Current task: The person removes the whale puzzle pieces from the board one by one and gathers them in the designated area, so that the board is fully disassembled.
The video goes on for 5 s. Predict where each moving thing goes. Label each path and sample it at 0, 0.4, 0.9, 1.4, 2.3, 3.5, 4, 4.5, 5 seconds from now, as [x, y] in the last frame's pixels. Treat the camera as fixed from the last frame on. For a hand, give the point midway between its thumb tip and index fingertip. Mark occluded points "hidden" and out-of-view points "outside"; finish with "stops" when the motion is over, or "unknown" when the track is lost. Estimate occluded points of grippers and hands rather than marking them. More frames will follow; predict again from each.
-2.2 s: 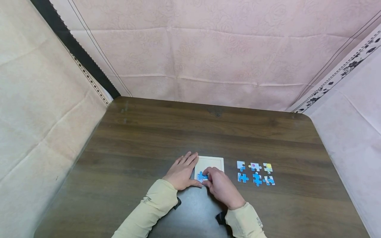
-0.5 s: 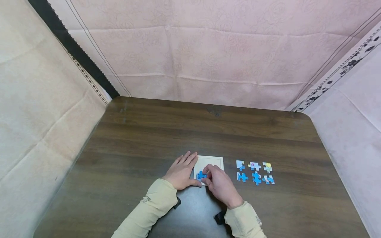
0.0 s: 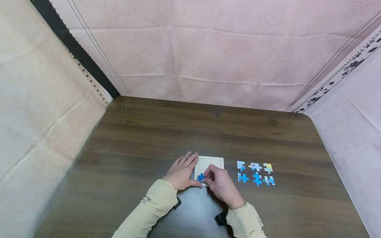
blue whale puzzle corner piece: [201, 177] [203, 174] [212, 174] [240, 179] [242, 188] stops
right hand: [202, 179] [204, 176] [213, 174] [241, 178] [245, 188] [243, 188] [243, 188] [236, 178] [212, 179]

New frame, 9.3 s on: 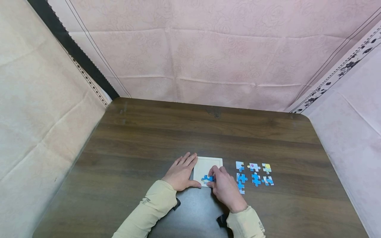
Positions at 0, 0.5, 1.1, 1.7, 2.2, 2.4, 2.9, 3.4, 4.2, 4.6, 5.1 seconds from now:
blue and white puzzle edge piece: [208, 178] [208, 179] [208, 179] [211, 177] [229, 177] [238, 178] [257, 189] [256, 193] stops
right hand: [207, 180] [207, 181] [206, 181] [211, 177] [230, 177] [240, 178] [259, 188] [259, 194] [259, 192] [258, 192] [254, 185]

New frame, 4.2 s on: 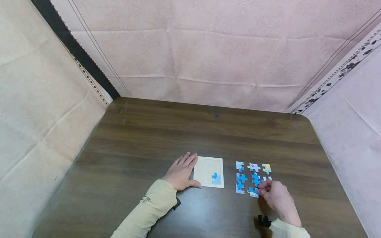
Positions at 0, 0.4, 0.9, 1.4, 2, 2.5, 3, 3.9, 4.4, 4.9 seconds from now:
right hand: [258, 192] [258, 192] [254, 185] [235, 179] [217, 176] [215, 179] stops

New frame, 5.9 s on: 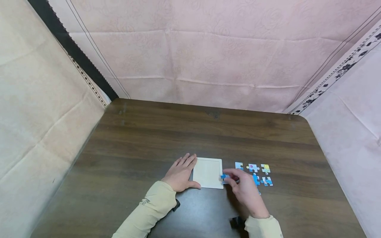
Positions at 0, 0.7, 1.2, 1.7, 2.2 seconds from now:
blue whale puzzle corner piece: [225, 178] [264, 183] [271, 191] stops
right hand: [223, 177] [263, 180] [270, 188] [270, 190] [272, 193]

